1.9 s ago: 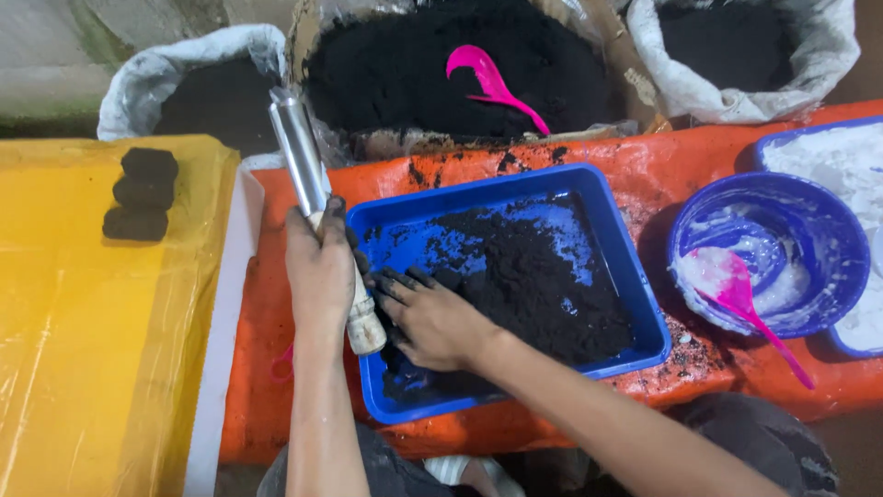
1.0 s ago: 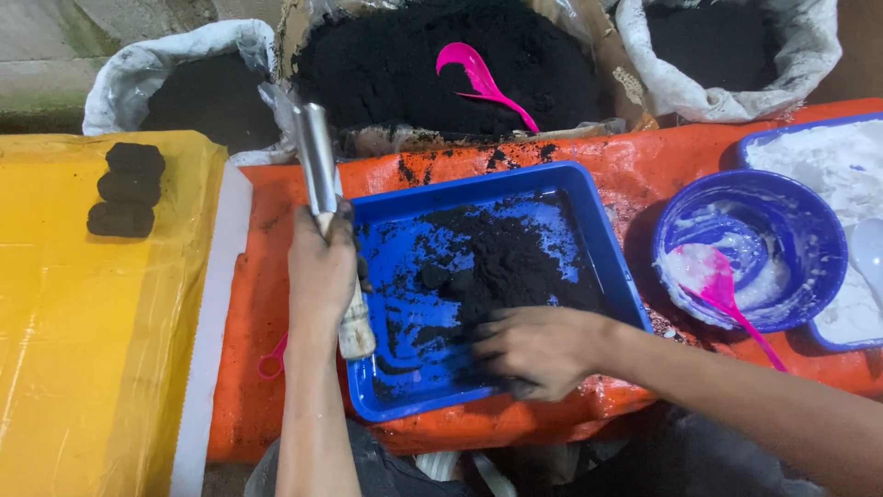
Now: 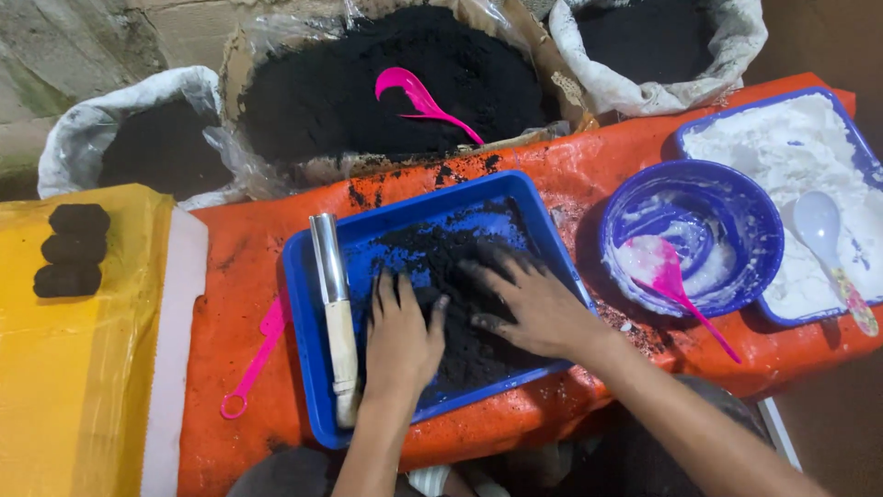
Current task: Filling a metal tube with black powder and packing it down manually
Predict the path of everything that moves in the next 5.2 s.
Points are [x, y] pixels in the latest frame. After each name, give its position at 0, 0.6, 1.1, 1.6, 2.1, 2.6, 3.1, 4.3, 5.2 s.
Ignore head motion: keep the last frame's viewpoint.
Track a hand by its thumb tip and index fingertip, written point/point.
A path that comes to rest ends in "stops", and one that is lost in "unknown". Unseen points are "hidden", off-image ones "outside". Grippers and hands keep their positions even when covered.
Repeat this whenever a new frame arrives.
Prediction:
purple bowl of white paste: [691, 237] [691, 237] [691, 237] [691, 237] [691, 237] [691, 237] [691, 237] [573, 221] [424, 232]
pink plastic spoon with paste: [671, 284] [671, 284] [671, 284] [671, 284] [671, 284] [671, 284] [671, 284] [591, 273] [505, 192]
mound of damp black powder: [462, 304] [461, 292] [459, 295] [466, 290] [521, 302] [527, 304] [548, 310] [476, 348] [476, 348]
left hand: [444, 305]/[404, 276] [447, 279]/[405, 237] [432, 271]/[416, 242] [427, 261]/[405, 235] [521, 357]/[489, 269] [487, 332]/[491, 287] [503, 343]/[494, 279] [473, 274]/[452, 230] [353, 250]/[328, 215]
right hand: [475, 330]/[464, 268] [446, 338]/[441, 290] [441, 315]/[445, 297] [455, 319]/[448, 261] [501, 248]/[502, 249] [507, 244]/[509, 244] [610, 271]/[578, 214] [664, 257]/[646, 250] [560, 244]/[548, 210]

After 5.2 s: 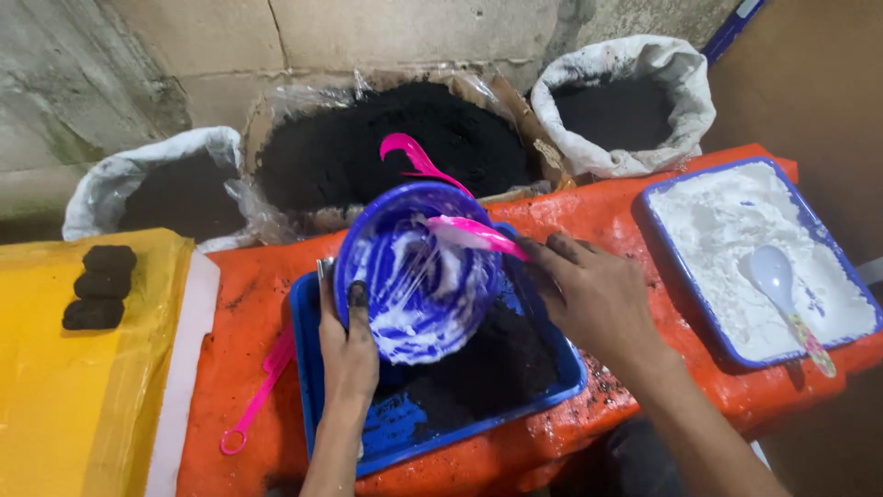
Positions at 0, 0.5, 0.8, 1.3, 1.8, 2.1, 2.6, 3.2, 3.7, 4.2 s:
purple bowl of white paste: [418, 272] [410, 277] [413, 267] [435, 285] [424, 266] [342, 243] [342, 249] [327, 257] [321, 215] [611, 241]
pink plastic spoon with paste: [490, 239] [435, 311] [480, 252] [451, 315] [430, 322] [508, 280] [628, 215] [692, 210] [560, 308] [437, 367]
left hand: [356, 286]/[335, 256] [340, 289]/[328, 253] [352, 284]/[325, 244] [374, 296]/[317, 254] [364, 284]/[317, 244] [280, 278]/[248, 254] [296, 287]/[251, 273] [276, 280]/[213, 277] [275, 252]/[246, 231] [551, 216]/[488, 181]
right hand: [537, 284]/[526, 255] [501, 335]/[484, 320] [532, 285]/[525, 273] [501, 351]/[487, 328] [463, 344]/[444, 341] [546, 321]/[533, 302] [682, 251]/[677, 215] [787, 277]/[760, 231] [608, 337]/[596, 310] [522, 399]/[510, 375]

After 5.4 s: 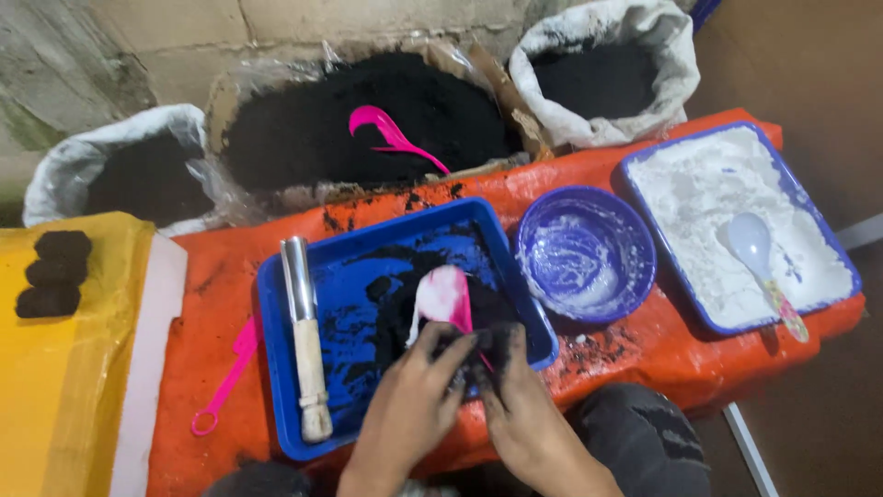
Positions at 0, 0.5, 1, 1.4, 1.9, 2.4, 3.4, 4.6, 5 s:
pink plastic spoon with paste: [458, 315] [421, 334] [386, 328] [393, 311] [398, 309] [423, 317] [410, 309] [423, 313] [426, 319]
mound of damp black powder: [476, 311] [462, 327] [443, 323] [446, 337] [451, 334] [454, 336] [447, 345] [447, 345] [472, 340]
left hand: [456, 387]/[477, 333] [428, 345]/[429, 345] [378, 326]/[386, 317] [370, 309]/[384, 297] [378, 312]/[394, 292] [412, 303]/[406, 299] [395, 305]/[406, 300] [411, 312]/[424, 305] [413, 311]/[426, 306]
right hand: [479, 373]/[502, 314] [487, 334]/[480, 326] [475, 346]/[462, 298] [480, 360]/[467, 305] [485, 353]/[466, 307] [481, 327]/[472, 324] [448, 331]/[430, 312] [491, 311]/[463, 297] [462, 288]/[419, 277]

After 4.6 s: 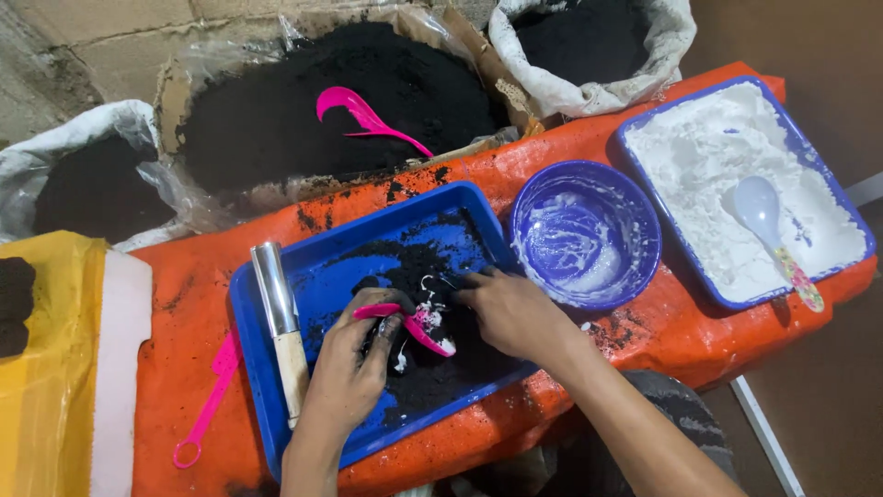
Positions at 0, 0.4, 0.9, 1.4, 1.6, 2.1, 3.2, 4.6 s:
mound of damp black powder: [448, 352] [466, 346] [453, 353] [447, 355] [448, 355] [437, 359] stops
right hand: [486, 307]/[455, 292] [453, 283]/[406, 274] [490, 360]/[464, 304] [485, 352]/[470, 300] [492, 335]/[476, 316] [443, 347]/[426, 315] [488, 326]/[466, 309] [451, 330]/[431, 307]

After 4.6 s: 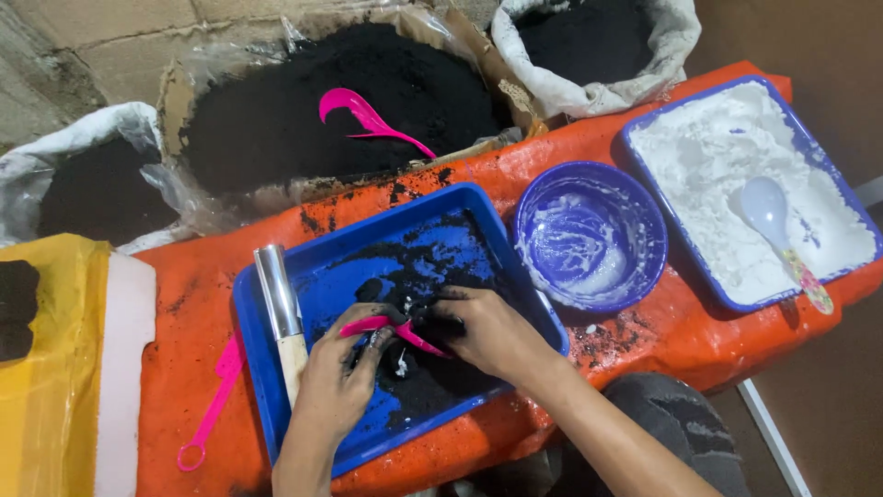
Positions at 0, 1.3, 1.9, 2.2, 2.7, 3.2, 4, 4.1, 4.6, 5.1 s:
mound of damp black powder: [435, 362] [435, 362] [451, 358] [455, 343] [454, 335] [441, 355] stops
right hand: [453, 334]/[433, 311] [464, 315]/[451, 295] [492, 340]/[469, 289] [506, 362]/[493, 330] [508, 346]/[500, 360] [469, 344]/[459, 324] [455, 343]/[433, 331] [463, 340]/[440, 324] [475, 313]/[468, 292] [473, 316]/[474, 296]

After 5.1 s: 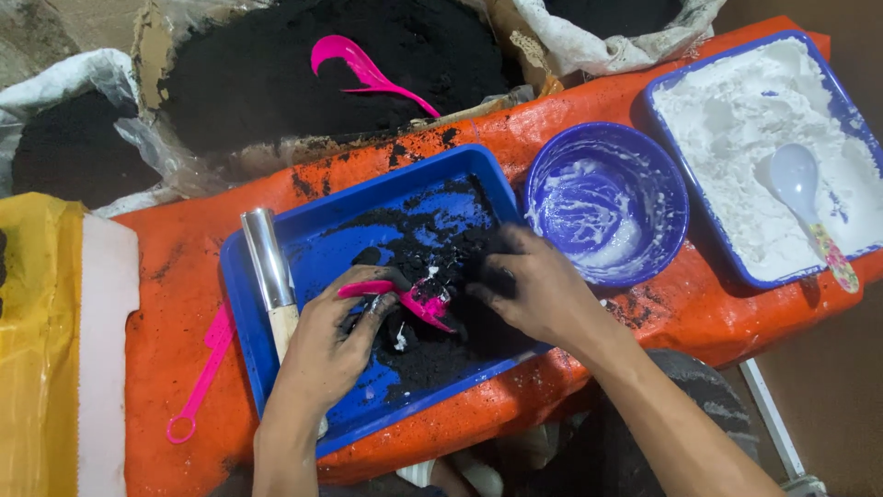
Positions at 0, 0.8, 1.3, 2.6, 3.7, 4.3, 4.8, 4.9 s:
pink plastic spoon with paste: [406, 298] [378, 285] [290, 269] [397, 289] [393, 275] [382, 269] stops
mound of damp black powder: [453, 329] [451, 325] [431, 315] [430, 328] stops
left hand: [388, 302]/[405, 282] [360, 294]/[376, 276] [255, 279]/[233, 256] [385, 294]/[396, 278] [376, 274]/[385, 263] [358, 270]/[367, 259] stops
right hand: [479, 288]/[481, 266] [506, 303]/[483, 248] [506, 292]/[490, 239] [438, 315]/[417, 288] [442, 287]/[431, 272] [427, 288]/[411, 256] [450, 269]/[439, 239] [439, 286]/[423, 253]

